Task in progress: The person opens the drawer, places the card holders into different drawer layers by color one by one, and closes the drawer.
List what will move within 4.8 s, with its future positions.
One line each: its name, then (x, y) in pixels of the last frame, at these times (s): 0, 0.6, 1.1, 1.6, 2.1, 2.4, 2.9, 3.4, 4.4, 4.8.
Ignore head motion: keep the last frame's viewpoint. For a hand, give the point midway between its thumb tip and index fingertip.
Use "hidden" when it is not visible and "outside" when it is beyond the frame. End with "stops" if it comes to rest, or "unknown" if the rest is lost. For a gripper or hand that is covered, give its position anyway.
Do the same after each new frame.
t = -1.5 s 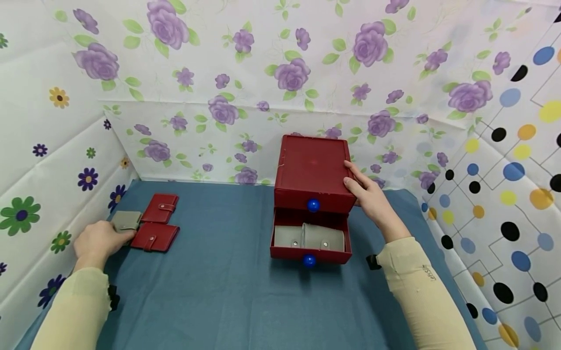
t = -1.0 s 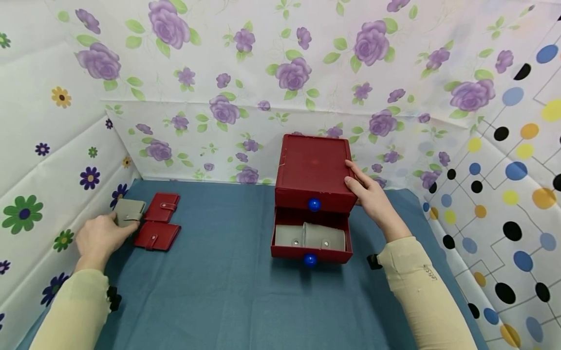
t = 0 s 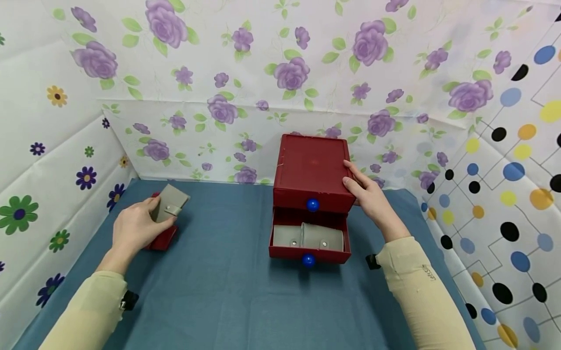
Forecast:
gray card holder: (170, 203) (192, 203) (209, 206) (232, 219) (257, 226) (279, 226) (298, 229) (297, 231) (301, 223) (301, 223)
left hand: (168, 207) (187, 207) (204, 210) (225, 224) (249, 230) (271, 230) (293, 232) (292, 231) (278, 270) (293, 281)

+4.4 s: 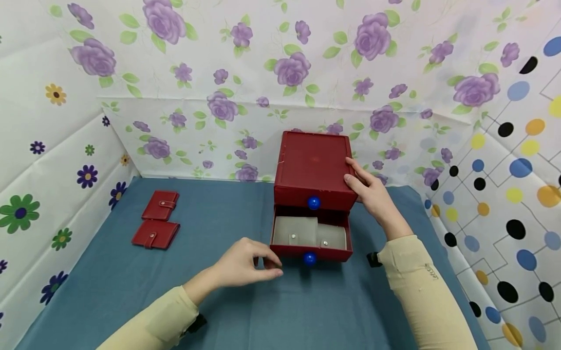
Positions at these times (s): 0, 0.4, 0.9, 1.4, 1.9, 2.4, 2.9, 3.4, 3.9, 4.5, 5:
red drawer with blue knob: (311, 245) (311, 245) (311, 245) (311, 245) (311, 236) (311, 232) (311, 221) (311, 214) stops
left hand: (278, 269) (294, 279) (308, 269) (310, 264) (310, 254) (310, 251) (310, 236) (311, 226) (311, 223) (303, 239) (304, 233)

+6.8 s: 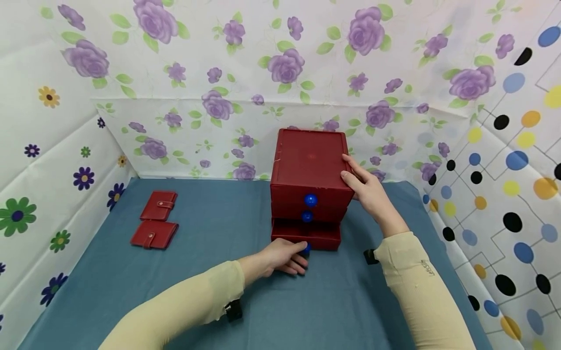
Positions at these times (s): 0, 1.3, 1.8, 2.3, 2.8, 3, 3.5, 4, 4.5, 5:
red drawer with blue knob: (306, 236) (306, 249) stops
left hand: (303, 249) (302, 269) (281, 280) (225, 233) (171, 220) (165, 228) (160, 229) (161, 232) (162, 235) (166, 235)

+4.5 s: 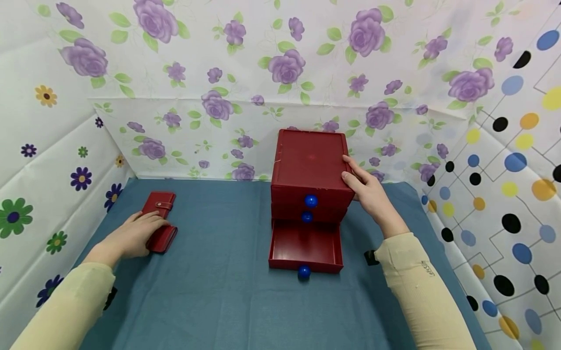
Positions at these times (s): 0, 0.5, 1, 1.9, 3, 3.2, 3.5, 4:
red card holder: (161, 238) (164, 239) (182, 238) (260, 244) (300, 244) stops
left hand: (160, 236) (165, 236) (185, 236) (263, 241) (299, 242) stops

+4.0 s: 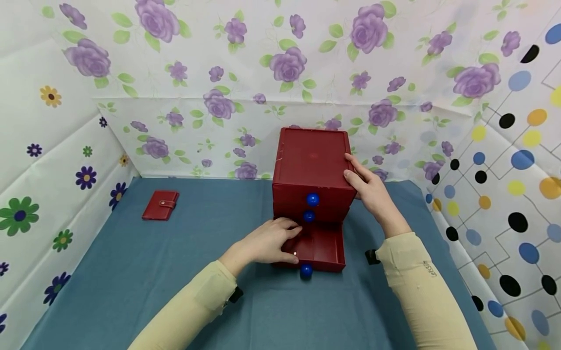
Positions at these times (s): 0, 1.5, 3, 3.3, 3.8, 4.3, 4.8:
left hand: (297, 243) (258, 230) (183, 212) (179, 207) (172, 202) (165, 203) (163, 204)

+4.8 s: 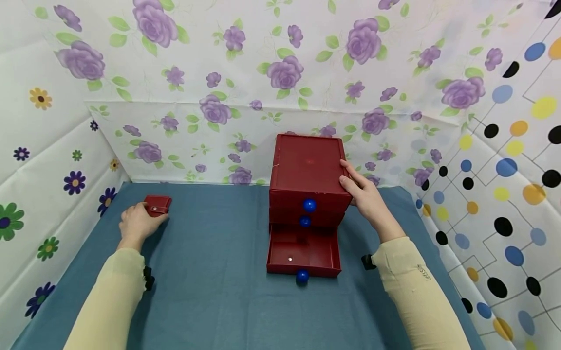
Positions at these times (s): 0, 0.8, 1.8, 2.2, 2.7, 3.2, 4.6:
red card holder: (156, 206) (155, 207) (153, 209) (151, 210) (162, 210) (206, 217) (306, 250)
left hand: (155, 209) (152, 215) (149, 217) (145, 216) (158, 213) (199, 219) (298, 250)

